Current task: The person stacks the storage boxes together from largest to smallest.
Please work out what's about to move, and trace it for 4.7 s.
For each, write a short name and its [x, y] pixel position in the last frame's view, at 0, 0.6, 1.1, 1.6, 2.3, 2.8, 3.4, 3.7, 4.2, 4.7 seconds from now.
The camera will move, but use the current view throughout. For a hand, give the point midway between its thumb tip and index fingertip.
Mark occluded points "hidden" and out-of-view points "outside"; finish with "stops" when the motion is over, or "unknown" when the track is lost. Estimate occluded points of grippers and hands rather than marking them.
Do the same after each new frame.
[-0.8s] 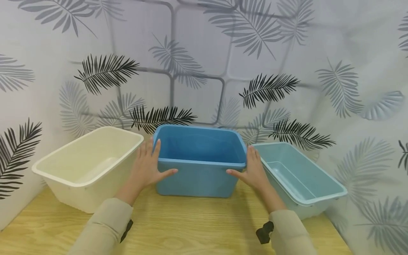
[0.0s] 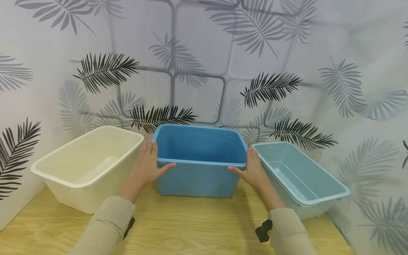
large blue plastic storage box: [200, 160] [200, 160] [199, 162] [198, 163] [198, 166] [198, 169] [197, 171] [197, 172] [195, 174] [194, 176]
left hand: [169, 150] [168, 152] [168, 153] [167, 155] [166, 158] [165, 160] [164, 163] [163, 164] [161, 166] [158, 169]

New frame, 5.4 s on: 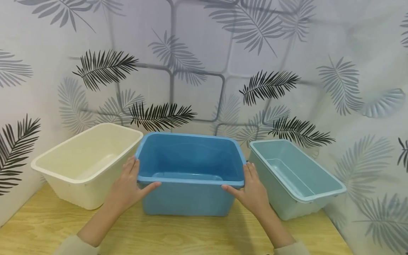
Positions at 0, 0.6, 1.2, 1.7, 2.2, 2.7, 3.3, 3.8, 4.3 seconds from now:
large blue plastic storage box: [190, 174] [188, 176] [186, 178] stops
left hand: [154, 167] [151, 169] [149, 172] [148, 172] [168, 171] [207, 178] [237, 183] [263, 192] [271, 190]
right hand: [233, 171] [232, 173] [230, 175] [229, 174] [239, 173] [255, 179] [269, 185] [277, 186] [278, 187]

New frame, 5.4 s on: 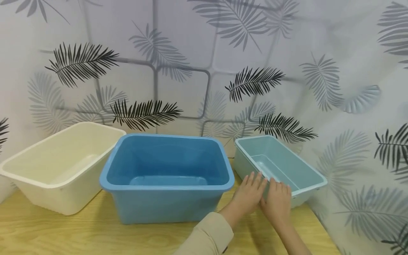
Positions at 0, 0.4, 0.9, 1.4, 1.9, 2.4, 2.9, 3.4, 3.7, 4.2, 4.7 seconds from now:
pale teal plastic storage box: [277, 171] [273, 169] [270, 170] [266, 171] [266, 173] [266, 174] [266, 174] [269, 176] [270, 177] [272, 179] [273, 180]
left hand: [259, 185] [258, 186] [260, 188] [257, 187] [257, 189] [254, 187] [253, 187] [252, 184] [253, 186] [260, 193] [255, 188]
right hand: [262, 182] [260, 184] [261, 185] [262, 184] [264, 186] [269, 189] [271, 190] [280, 191] [283, 192] [292, 193] [295, 194]

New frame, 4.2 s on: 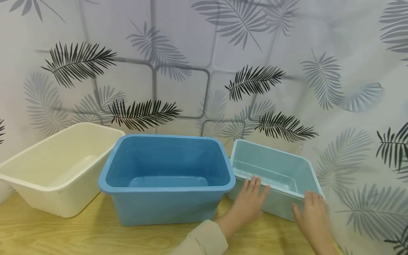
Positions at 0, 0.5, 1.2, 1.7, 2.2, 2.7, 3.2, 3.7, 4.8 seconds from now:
pale teal plastic storage box: [273, 178] [275, 180] [275, 181] [277, 183] [287, 182] [294, 171] [295, 153] [292, 147] [272, 140]
left hand: [262, 194] [257, 188] [251, 183] [249, 184] [255, 181] [259, 166] [259, 149] [255, 144] [243, 140]
right hand: [293, 193] [296, 193] [290, 190] [295, 196] [308, 196] [315, 183] [322, 169] [320, 163] [301, 154]

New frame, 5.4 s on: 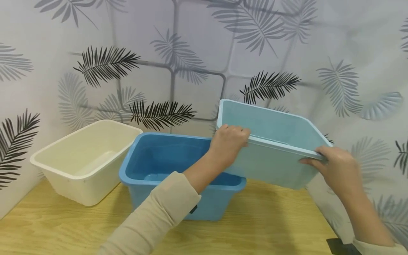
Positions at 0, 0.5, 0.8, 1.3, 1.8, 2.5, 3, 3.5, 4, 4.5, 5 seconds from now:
pale teal plastic storage box: [270, 143] [259, 143] [253, 141] [241, 139] [226, 137] [210, 136] [200, 137] [196, 144] [194, 147] [193, 148] [190, 151]
left hand: [243, 141] [233, 141] [228, 141] [216, 140] [203, 138] [188, 139] [177, 140] [173, 147] [170, 153] [170, 156] [167, 161]
right hand: [301, 157] [295, 154] [290, 151] [277, 148] [263, 146] [249, 145] [238, 146] [233, 155] [230, 160] [228, 162] [224, 167]

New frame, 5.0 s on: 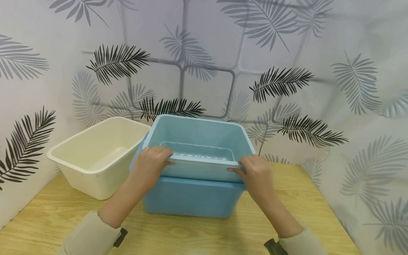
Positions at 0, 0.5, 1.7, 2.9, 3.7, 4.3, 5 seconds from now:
large blue plastic storage box: [191, 196] [191, 196] [191, 196] [202, 197] [206, 197] stops
pale teal plastic storage box: [200, 149] [197, 152] [193, 156] [204, 156] [209, 156] stops
left hand: [177, 158] [174, 164] [173, 176] [184, 175] [187, 172] [154, 165] [129, 161]
right hand: [233, 165] [230, 170] [225, 181] [235, 181] [237, 179] [212, 175] [175, 170]

